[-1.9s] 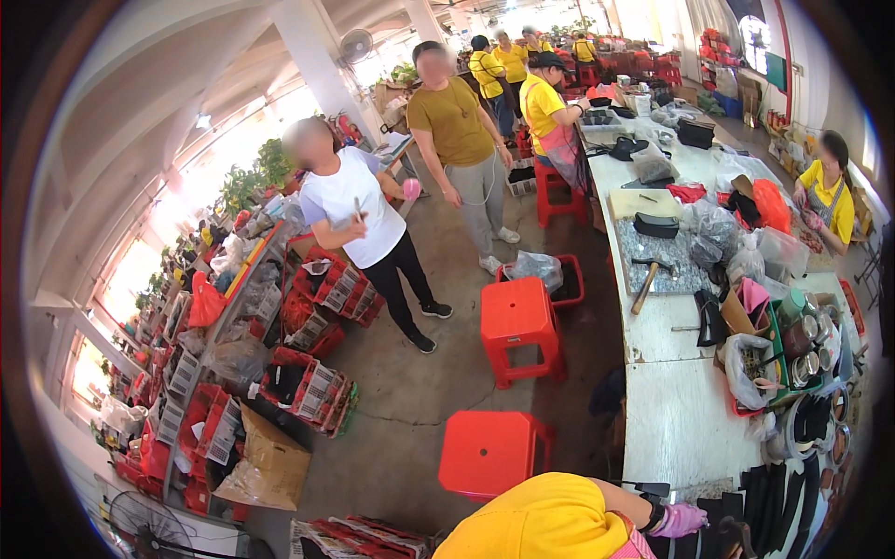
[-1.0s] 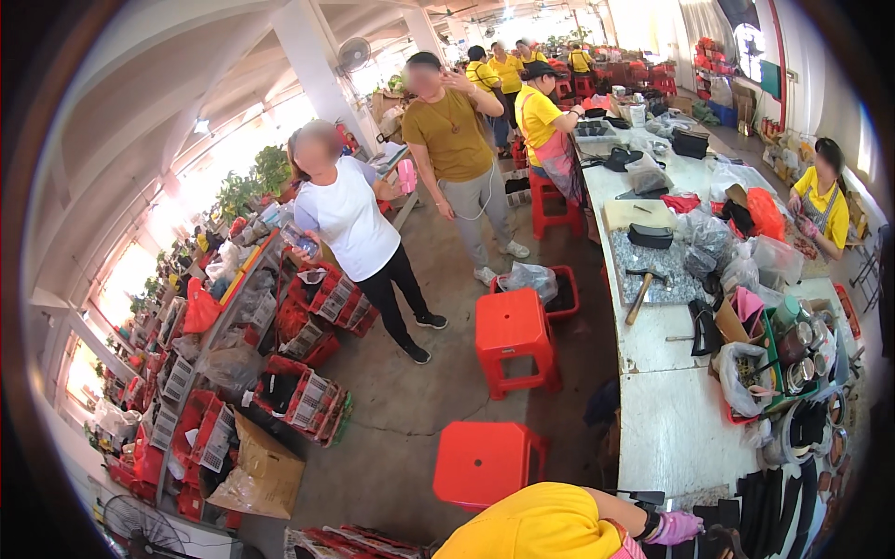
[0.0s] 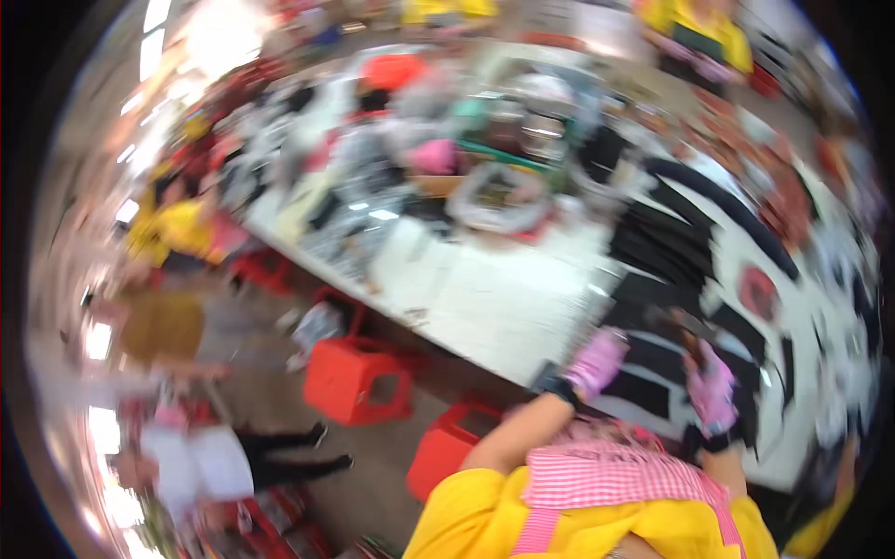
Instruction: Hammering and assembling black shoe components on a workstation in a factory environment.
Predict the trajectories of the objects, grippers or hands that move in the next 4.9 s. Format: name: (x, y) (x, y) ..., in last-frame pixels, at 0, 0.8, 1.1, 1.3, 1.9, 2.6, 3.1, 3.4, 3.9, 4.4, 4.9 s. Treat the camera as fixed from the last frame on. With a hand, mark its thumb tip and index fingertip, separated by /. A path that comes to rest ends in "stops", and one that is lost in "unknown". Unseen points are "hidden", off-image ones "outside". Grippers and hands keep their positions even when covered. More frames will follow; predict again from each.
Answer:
wooden-handled metal hammer: (687, 333) (698, 349) (688, 349) (708, 353) (677, 339) (696, 349) (674, 346) (678, 365) (668, 379) (670, 478) (673, 373)
small metal punch: hidden (596, 333) (608, 342) (613, 338) (609, 334) (615, 341) (620, 336) (607, 325) (574, 369) (585, 372) (576, 360)
left hand: (622, 344)/(622, 343) (609, 340)/(611, 338) (615, 340)/(616, 339) (621, 344)/(620, 340) (621, 342)/(615, 339) (626, 344)/(627, 342) (625, 344)/(621, 341) (614, 334)/(610, 335) (586, 375)/(587, 367) (597, 375)/(593, 367) (592, 366)/(588, 361)
right hand: (687, 358)/(694, 343) (696, 373)/(709, 347) (692, 373)/(700, 343) (704, 368)/(714, 335) (675, 367)/(681, 340) (694, 372)/(698, 356) (675, 377)/(681, 347) (678, 393)/(688, 367) (670, 406)/(678, 379) (664, 459)/(667, 437) (673, 402)/(681, 376)

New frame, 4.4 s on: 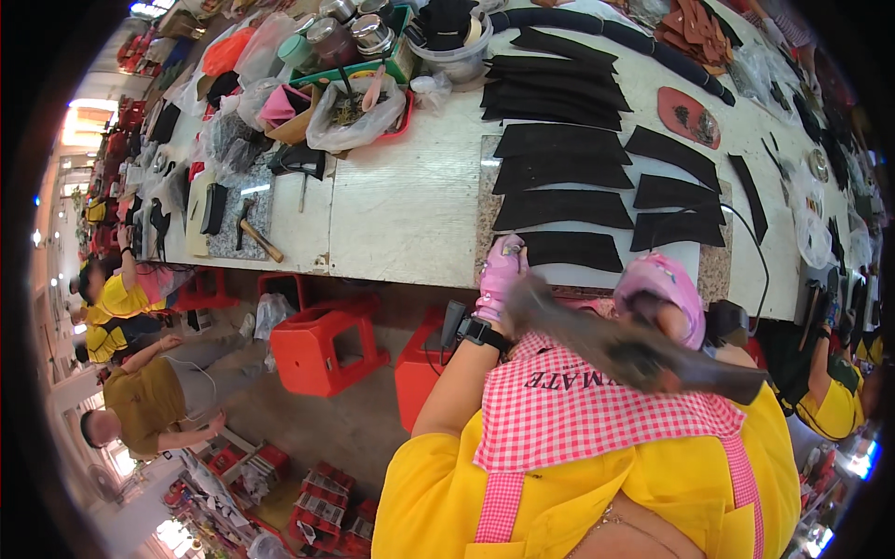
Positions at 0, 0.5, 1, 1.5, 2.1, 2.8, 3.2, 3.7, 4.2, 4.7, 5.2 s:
wooden-handled metal hammer: (636, 349) (604, 221) (601, 228) (602, 251) (584, 226) (590, 232) (624, 322) (605, 220) (722, 347) (691, 389) (717, 236)
small metal punch: (509, 250) (495, 241) (505, 247) (508, 243) (513, 238) (496, 250) (511, 246) (505, 233) (487, 225) hidden hidden
curved black shoe piece: (564, 249) (559, 244) (560, 245) (560, 245) (560, 245) (556, 247) (568, 245) (555, 234) (549, 212) stops
left hand: (523, 249)/(517, 242) (515, 241)/(510, 237) (521, 246)/(519, 241) (533, 254)/(524, 243) (528, 238)/(521, 239) (514, 246)/(512, 242) (526, 249)/(519, 237) (523, 236)/(517, 236) (504, 223)/(493, 216) (463, 199)/(460, 193) (461, 235)/(452, 230)
right hand: (620, 327)/(613, 299) (617, 253)/(615, 220) (618, 261)/(614, 227) (611, 281)/(608, 243) (606, 256)/(596, 222) (610, 262)/(601, 230) (597, 301)/(604, 281) (618, 261)/(621, 224) (706, 361)/(722, 358) (671, 400)/(681, 394) (714, 258)/(719, 250)

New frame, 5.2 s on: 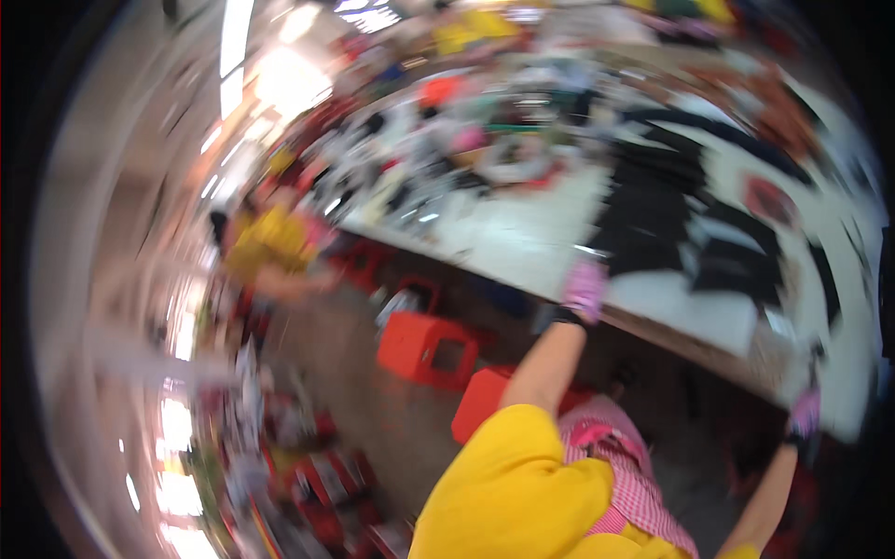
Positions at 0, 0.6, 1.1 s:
wooden-handled metal hammer: (815, 363) (835, 374) (835, 374)
curved black shoe piece: (639, 257) (657, 282) (619, 290)
left hand: (591, 271)/(587, 266) (644, 289)/(645, 286) (612, 273)/(607, 257)
right hand: (808, 394)/(816, 387) (674, 307)/(668, 280) (628, 274)/(627, 259)

